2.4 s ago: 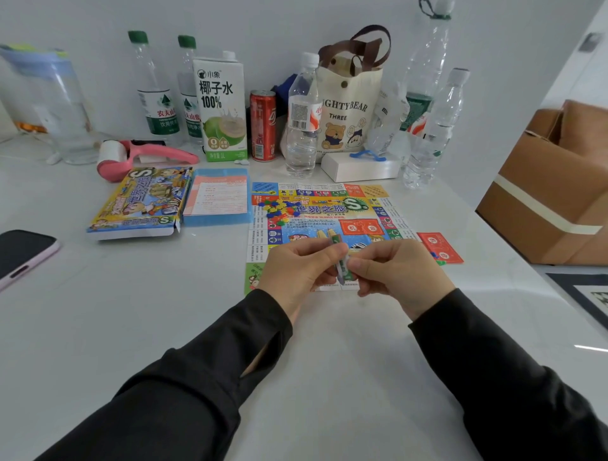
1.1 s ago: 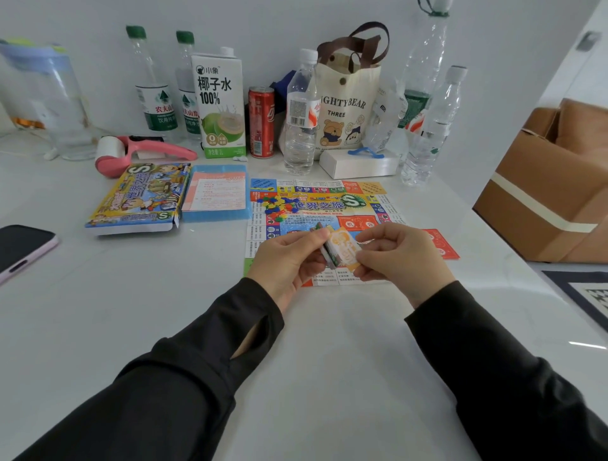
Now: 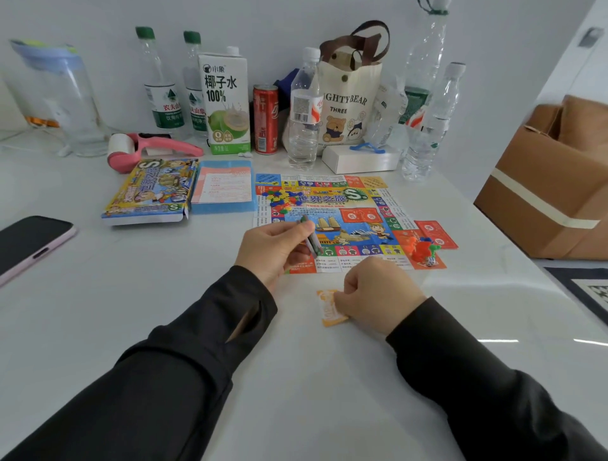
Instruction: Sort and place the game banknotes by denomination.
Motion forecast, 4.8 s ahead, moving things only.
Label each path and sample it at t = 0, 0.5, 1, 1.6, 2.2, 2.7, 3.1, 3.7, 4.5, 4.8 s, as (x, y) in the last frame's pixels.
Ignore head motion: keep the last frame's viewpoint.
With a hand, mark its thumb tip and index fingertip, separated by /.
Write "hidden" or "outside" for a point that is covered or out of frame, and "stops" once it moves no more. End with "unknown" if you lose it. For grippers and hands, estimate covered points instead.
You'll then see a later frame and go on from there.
stack of game banknotes: (312, 239) (308, 237) (326, 252) (337, 258) (334, 253) (337, 256) (332, 253) (332, 254) (302, 249) (297, 254)
brown banknote: hidden hidden hidden hidden (346, 251) (341, 259) (347, 249) (348, 251) (363, 233) (366, 228)
left hand: (313, 222)/(315, 231) (309, 219)/(311, 228) (330, 235)/(330, 237) (342, 241)/(343, 244) (338, 237)/(343, 239) (340, 239)/(342, 241) (335, 233)/(341, 237) (336, 236)/(340, 240) (302, 241)/(332, 229) (303, 241)/(326, 233)
right hand: (334, 290)/(354, 301) (314, 310)/(310, 283) (335, 252)/(339, 254) (336, 263)/(337, 262) (348, 252)/(348, 260) (342, 256)/(338, 261) (351, 255)/(350, 257) (350, 257)/(350, 259) (362, 241)/(363, 241) (366, 237)/(368, 238)

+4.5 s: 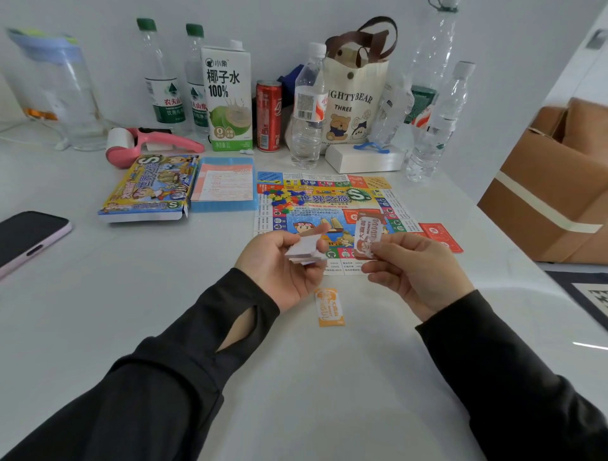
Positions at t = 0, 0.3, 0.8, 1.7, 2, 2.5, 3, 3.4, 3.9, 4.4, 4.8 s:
stack of game banknotes: (305, 251) (299, 256) (297, 267) hidden hidden hidden hidden hidden hidden (293, 272) (303, 270)
orange banknote: (330, 307) (330, 307) (330, 307) (330, 307) (330, 307) (330, 307) (330, 309) (355, 302) (363, 299) stops
brown banknote: (369, 236) (371, 231) (363, 240) (358, 273) (366, 266) (316, 306) (302, 308) stops
purple banknote: hidden hidden hidden (346, 271) (346, 260) (288, 222) (288, 225) (294, 229) (319, 248) (347, 232) (359, 240)
left hand: (305, 242)/(336, 230) (306, 243)/(330, 234) (310, 227)/(320, 240) (355, 258)/(347, 265) (346, 254)/(343, 263) (282, 222)/(286, 229) (282, 222)/(286, 229) (285, 224)/(290, 235) (313, 240)/(313, 246) (282, 231)/(319, 242) (315, 249)/(322, 236)
right hand: (367, 244)/(368, 244) (371, 240)/(374, 241) (366, 243)/(368, 247) (361, 250)/(365, 256) (374, 249)/(374, 248) (313, 281)/(314, 285) (320, 300)/(321, 291) (350, 293)/(347, 284) (338, 235)/(331, 231) (357, 208)/(354, 216) (365, 218)/(372, 232)

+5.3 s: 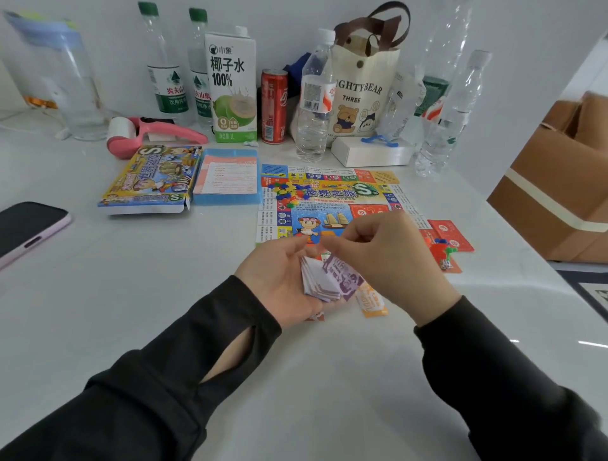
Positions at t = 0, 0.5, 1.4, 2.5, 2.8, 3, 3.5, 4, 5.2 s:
stack of game banknotes: (318, 279) (303, 277) (305, 272) (321, 282) (327, 283) (329, 281) (337, 270) (333, 235) (339, 236)
purple banknote: (343, 276) (322, 265) (305, 264) (346, 282) (352, 286) (355, 284) (352, 278) (345, 243) (350, 240)
left hand: (313, 237)/(343, 243) (332, 244)/(338, 239) (314, 256)/(323, 236) (341, 289)/(353, 255) (347, 293)/(360, 252) (345, 292)/(353, 230) (367, 311)/(346, 218) (354, 271)/(346, 213) (357, 272)/(341, 197)
right hand: (319, 233)/(342, 258) (387, 208)/(373, 226) (383, 219)/(369, 232) (353, 251)/(354, 255) (354, 263)/(357, 266) (355, 260)/(360, 266) (350, 256)/(357, 263) (348, 231)/(356, 229) (339, 239)/(339, 239)

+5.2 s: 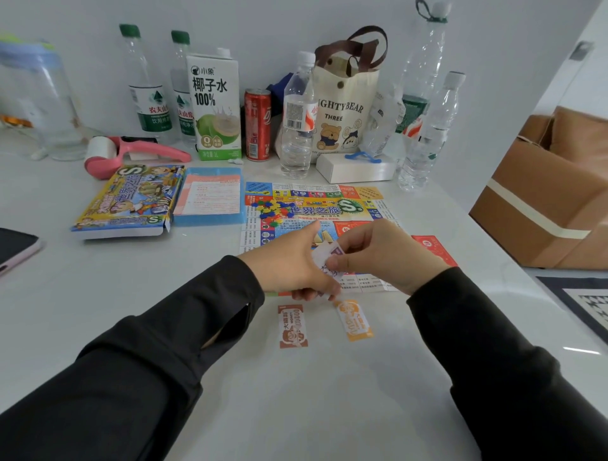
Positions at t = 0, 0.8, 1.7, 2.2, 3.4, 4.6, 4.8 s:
stack of game banknotes: (322, 257) (315, 242) (304, 238) (310, 238) (322, 248) (326, 262) (326, 265)
purple banknote: (333, 260) (334, 255) (328, 250) (329, 240) (353, 222) hidden hidden
left hand: (341, 293)/(324, 216) (320, 251)/(326, 243) (313, 240)/(322, 244) (313, 241)/(324, 245) (311, 250)/(317, 245) (329, 262)/(325, 244) (323, 257)/(318, 254)
right hand: (321, 260)/(321, 262) (335, 249)/(341, 257) (326, 258)/(325, 242) (325, 255)/(329, 235) (363, 214)/(360, 226) (331, 258)/(333, 261) (330, 263)/(332, 262)

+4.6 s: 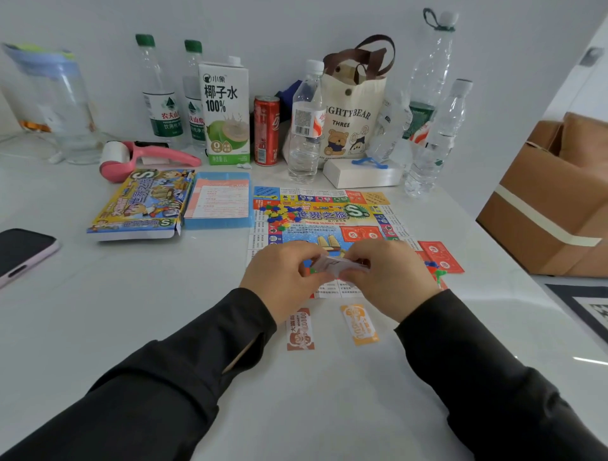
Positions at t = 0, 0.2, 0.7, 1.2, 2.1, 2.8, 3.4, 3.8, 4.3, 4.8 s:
stack of game banknotes: (333, 266) (333, 269) (334, 271) (332, 273) (329, 269) (328, 272) (330, 243) (324, 240) (328, 259) (343, 272)
left hand: (336, 266)/(332, 248) (330, 262)/(325, 258) (322, 263)/(322, 245) (323, 263)/(326, 254) (321, 261)/(324, 250) (318, 260)/(329, 249) (335, 246)/(334, 244) (323, 236)/(327, 236) (328, 243)/(341, 254) (346, 269)/(361, 276)
right hand: (338, 262)/(340, 265) (337, 267)/(339, 267) (342, 271)/(337, 262) (338, 260)/(333, 251) (338, 265)/(341, 254) (336, 264)/(328, 258) (346, 243)/(346, 245) (334, 250)/(336, 248) (339, 236)/(335, 226) (348, 257)/(352, 255)

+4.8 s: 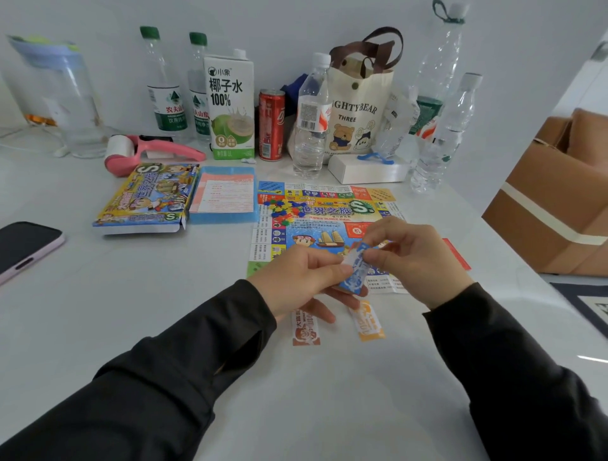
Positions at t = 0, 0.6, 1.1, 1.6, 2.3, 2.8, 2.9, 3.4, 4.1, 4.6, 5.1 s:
stack of game banknotes: (350, 268) (332, 251) (326, 247) (322, 249) (336, 248) (341, 263) (341, 262) (337, 260) (307, 239) stops
blue and red banknotes: (354, 269) (355, 263) (358, 258) (375, 247) (380, 280) (380, 280) (380, 280) (380, 280) (380, 280) hidden hidden
brown banknote: hidden (332, 247) (327, 244) (323, 247) (337, 245) (344, 261) (344, 260) (355, 264) (384, 324) (341, 321) (341, 323)
left hand: (353, 264)/(368, 272) (352, 258)/(356, 253) (352, 258)/(350, 252) (326, 242)/(339, 252) (336, 262)/(350, 246) (348, 276)/(365, 263) (348, 276)/(365, 266) (347, 262)/(361, 262) (309, 240)/(319, 241) stops
right hand: (355, 253)/(359, 251) (353, 246)/(362, 256) (347, 247)/(345, 253) (370, 239)/(370, 245) (377, 228)/(372, 232) (344, 244)/(358, 256) (342, 244)/(357, 256) (352, 244)/(356, 254) (369, 312)/(364, 309) (331, 308)/(347, 317) (332, 299)/(368, 301)

